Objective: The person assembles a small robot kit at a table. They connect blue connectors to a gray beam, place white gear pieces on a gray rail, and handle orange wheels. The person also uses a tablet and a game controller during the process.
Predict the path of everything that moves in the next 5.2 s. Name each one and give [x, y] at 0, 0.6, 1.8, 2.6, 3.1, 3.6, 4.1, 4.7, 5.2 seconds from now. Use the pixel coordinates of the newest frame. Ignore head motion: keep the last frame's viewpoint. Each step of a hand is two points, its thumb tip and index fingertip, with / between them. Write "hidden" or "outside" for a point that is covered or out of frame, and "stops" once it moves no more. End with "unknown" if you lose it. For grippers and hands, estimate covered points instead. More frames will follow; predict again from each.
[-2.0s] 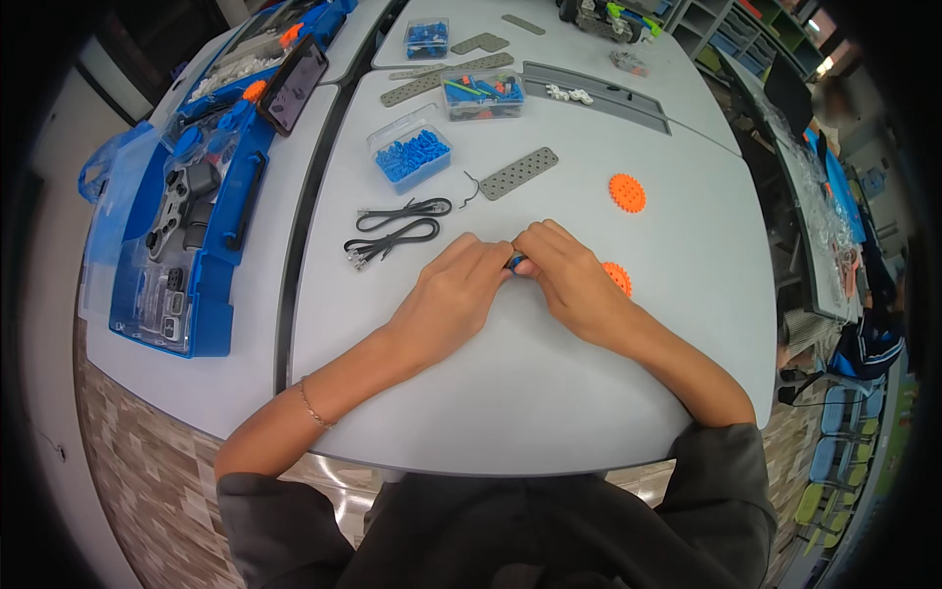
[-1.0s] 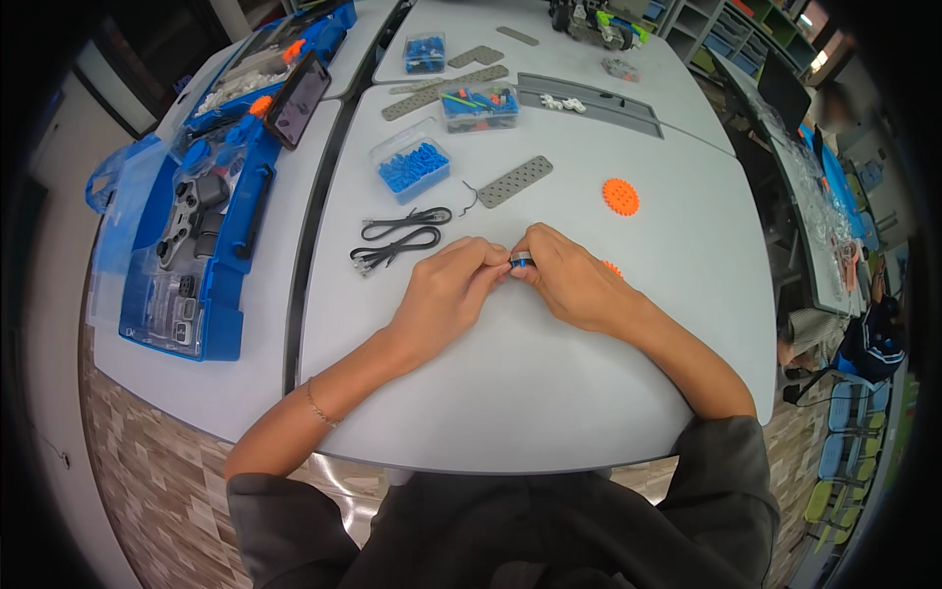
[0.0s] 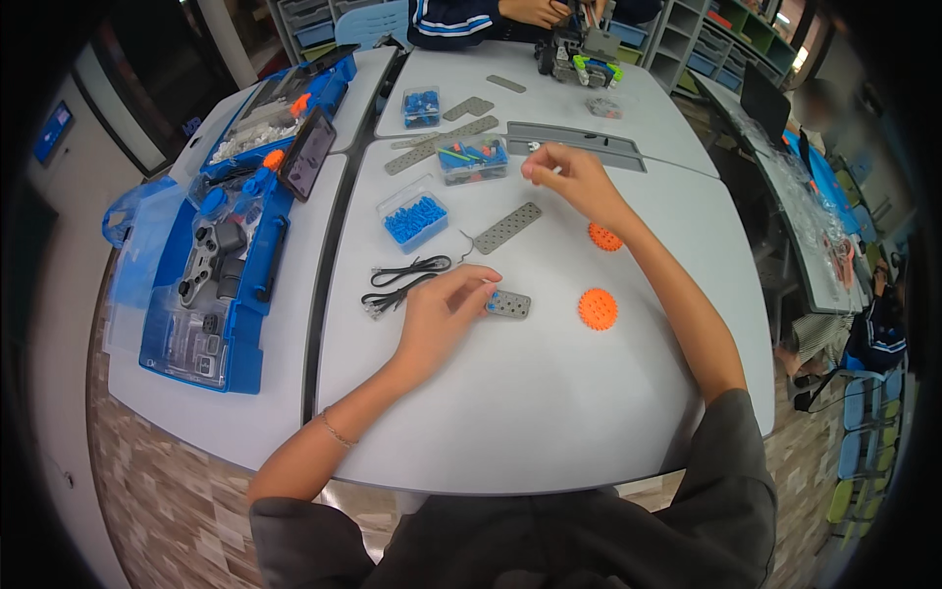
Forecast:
short narrow gray beam: [425, 138] [426, 138] [549, 165] [529, 314] [526, 318] [543, 324] stops
left hand: [490, 290]/[496, 285] [509, 325]/[508, 298] [511, 335]/[498, 292] [513, 333]/[511, 282] [513, 343]/[510, 290] [529, 346]/[518, 294] [394, 227]/[396, 186] [327, 188]/[311, 182] [313, 193]/[301, 173]
right hand: [527, 172]/[530, 175] [439, 133]/[434, 126] [564, 175]/[537, 153] [535, 311]/[524, 304] [534, 331]/[532, 313] [556, 335]/[544, 315] [552, 333]/[540, 316] stops

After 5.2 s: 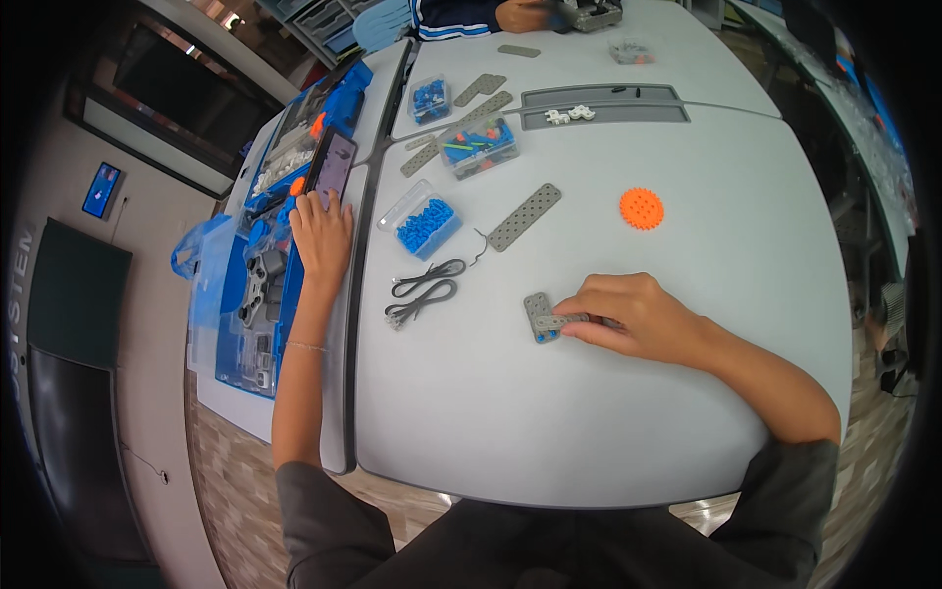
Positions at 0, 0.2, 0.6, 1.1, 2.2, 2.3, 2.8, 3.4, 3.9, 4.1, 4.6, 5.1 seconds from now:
left hand: [347, 207]/[331, 191] [347, 203]/[334, 188] [343, 208]/[335, 187] [337, 205]/[330, 186] [327, 218]/[325, 199] [327, 219]/[324, 200] [330, 216]/[331, 194] [337, 214]/[335, 192] [336, 216]/[329, 198] [336, 216]/[330, 199] [345, 217]/[340, 196] [560, 364]/[542, 272]

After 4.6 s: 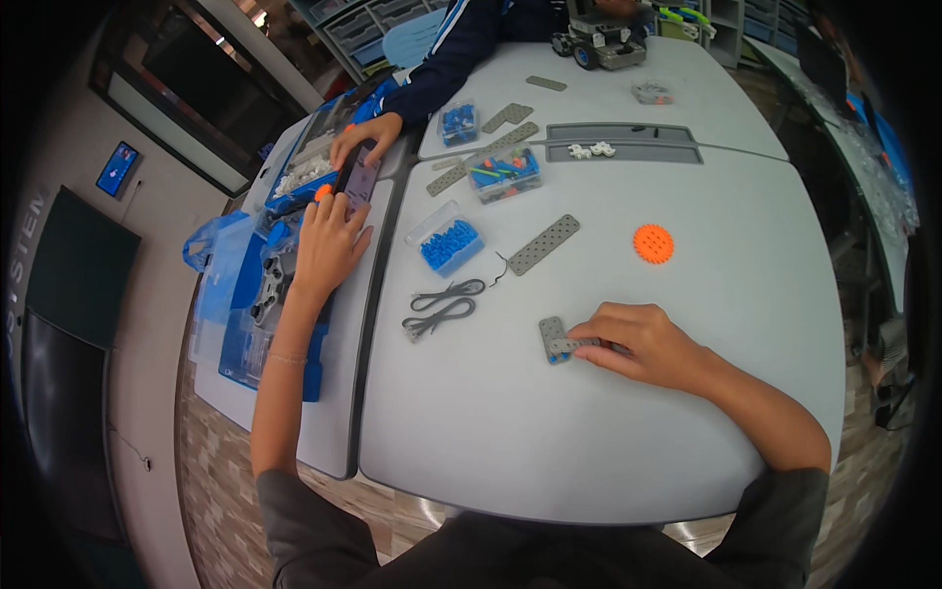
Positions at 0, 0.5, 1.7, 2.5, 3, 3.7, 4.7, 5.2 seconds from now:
short narrow gray beam: [573, 345] [570, 346] [565, 357] [563, 360] [564, 362] [564, 360] [561, 350] [563, 361]
short narrow gray beam: [445, 163] [445, 163] [445, 163] [445, 163] [445, 163] [445, 163] [452, 151] [601, 111]
left hand: [369, 228]/[365, 207] [568, 386]/[559, 297] [545, 376]/[554, 320] [546, 381]/[558, 321] [551, 363]/[558, 325] [548, 380]/[559, 319] [554, 365]/[560, 310] [554, 377]/[561, 320]
right hand: [581, 357]/[577, 340] [584, 358]/[576, 340] [578, 371]/[567, 355] [579, 373]/[567, 356] [578, 375]/[566, 358] [570, 376]/[565, 357] [453, 151]/[456, 147] [585, 119]/[586, 116]

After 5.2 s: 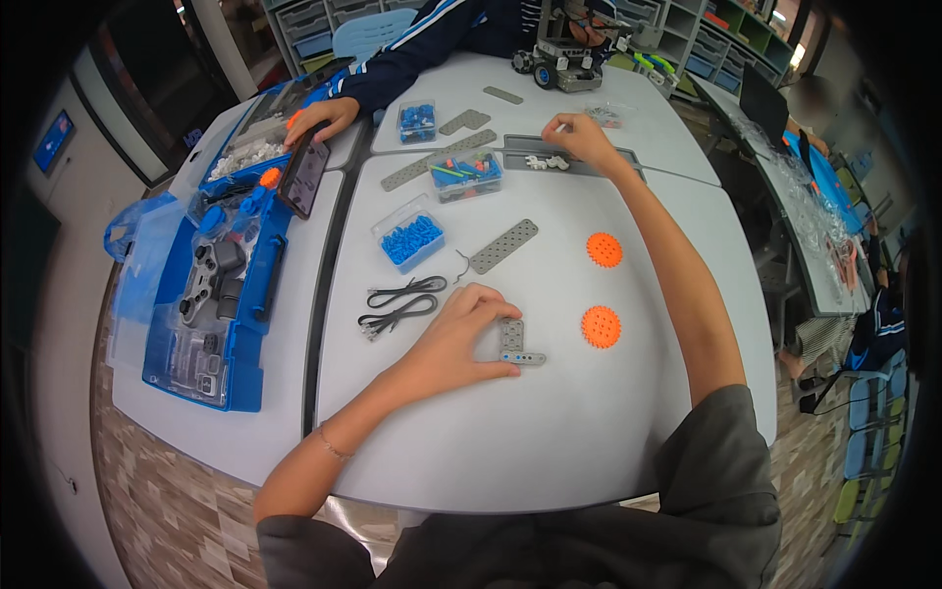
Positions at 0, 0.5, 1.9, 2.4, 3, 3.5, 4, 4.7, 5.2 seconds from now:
short narrow gray beam: [561, 128] [533, 128] [448, 209] [568, 279] hidden hidden [551, 297] [546, 277] [509, 240]
small blue connector pin: hidden hidden hidden [529, 299] [509, 314] [510, 317] stops
right hand: [540, 133]/[540, 131] [512, 135]/[513, 137] [426, 219]/[425, 215] [537, 297]/[531, 295] [530, 319]/[526, 311] [528, 325]/[517, 311] [526, 325]/[527, 316] [530, 287]/[523, 284] [428, 222]/[428, 214]

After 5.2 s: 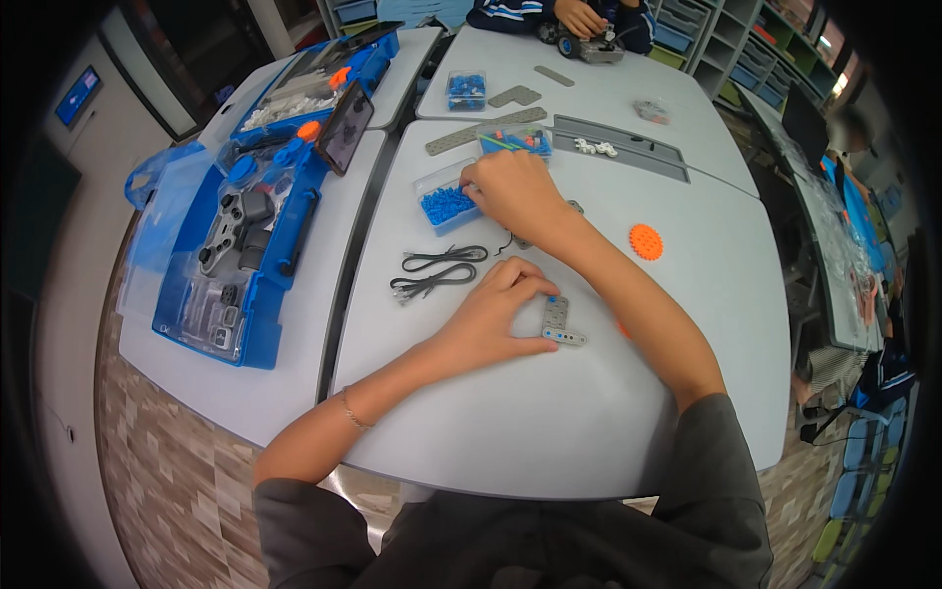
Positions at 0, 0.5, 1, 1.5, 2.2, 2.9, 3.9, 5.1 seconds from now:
short wide gray perforated plate: [556, 315] [555, 316] [556, 315] [556, 316] [557, 317] [576, 319] stops
short narrow gray beam: [564, 337] [563, 337] [561, 338] [559, 338] [561, 335] [588, 331] [574, 338] [578, 337]
short narrow gray beam: [560, 221] [526, 182] [608, 267] [590, 283] [594, 289] [598, 294] [617, 278] [578, 302]
small blue connector pin: hidden hidden [577, 282] [562, 292] [568, 296] [573, 300] [571, 303] hidden
right hand: [470, 191]/[471, 183] [489, 194]/[496, 200] [585, 280]/[581, 276] [576, 296]/[568, 289] [579, 309]/[571, 298] [577, 314]/[578, 297] [597, 294]/[586, 274] [568, 315]/[575, 306]

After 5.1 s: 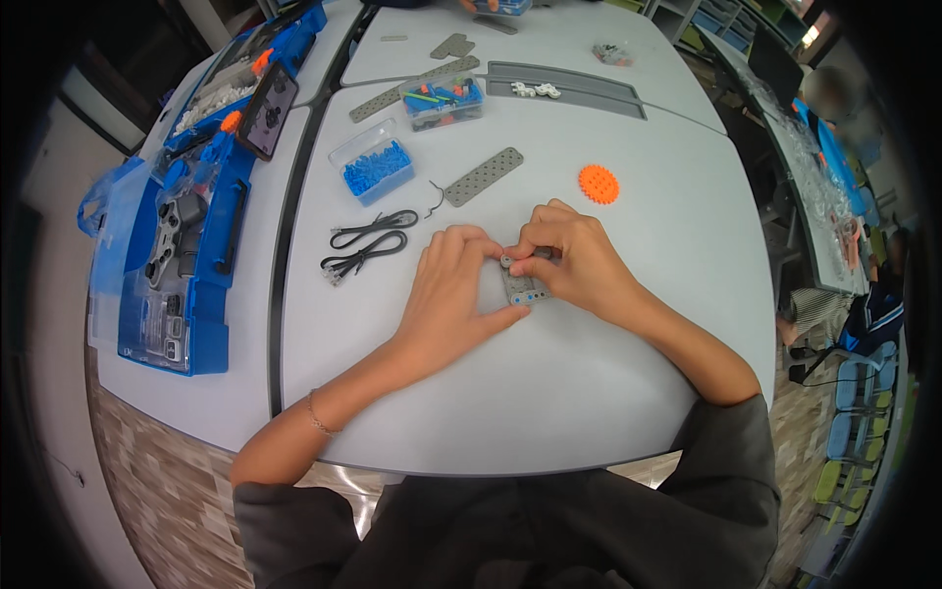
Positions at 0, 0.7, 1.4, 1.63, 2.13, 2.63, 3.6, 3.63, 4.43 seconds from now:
short wide gray perforated plate: [518, 281] [550, 154] [549, 44] stops
short narrow gray beam: [530, 296] [559, 175] [556, 70] [554, 46] stops
short narrow gray beam: [523, 258] [556, 132] [534, 43] stops
left hand: [516, 310]/[499, 252] [521, 300]/[486, 221] [505, 281]/[494, 241] [504, 281]/[495, 244] [499, 282]/[494, 246] [446, 231]/[446, 205] [282, 144]/[266, 123] stops
right hand: [517, 273]/[524, 262] [553, 146]/[551, 135] [556, 38]/[563, 47] [553, 31]/[559, 39] [516, 139]/[513, 138] [651, 104]/[633, 108] [639, 106]/[620, 116] stops

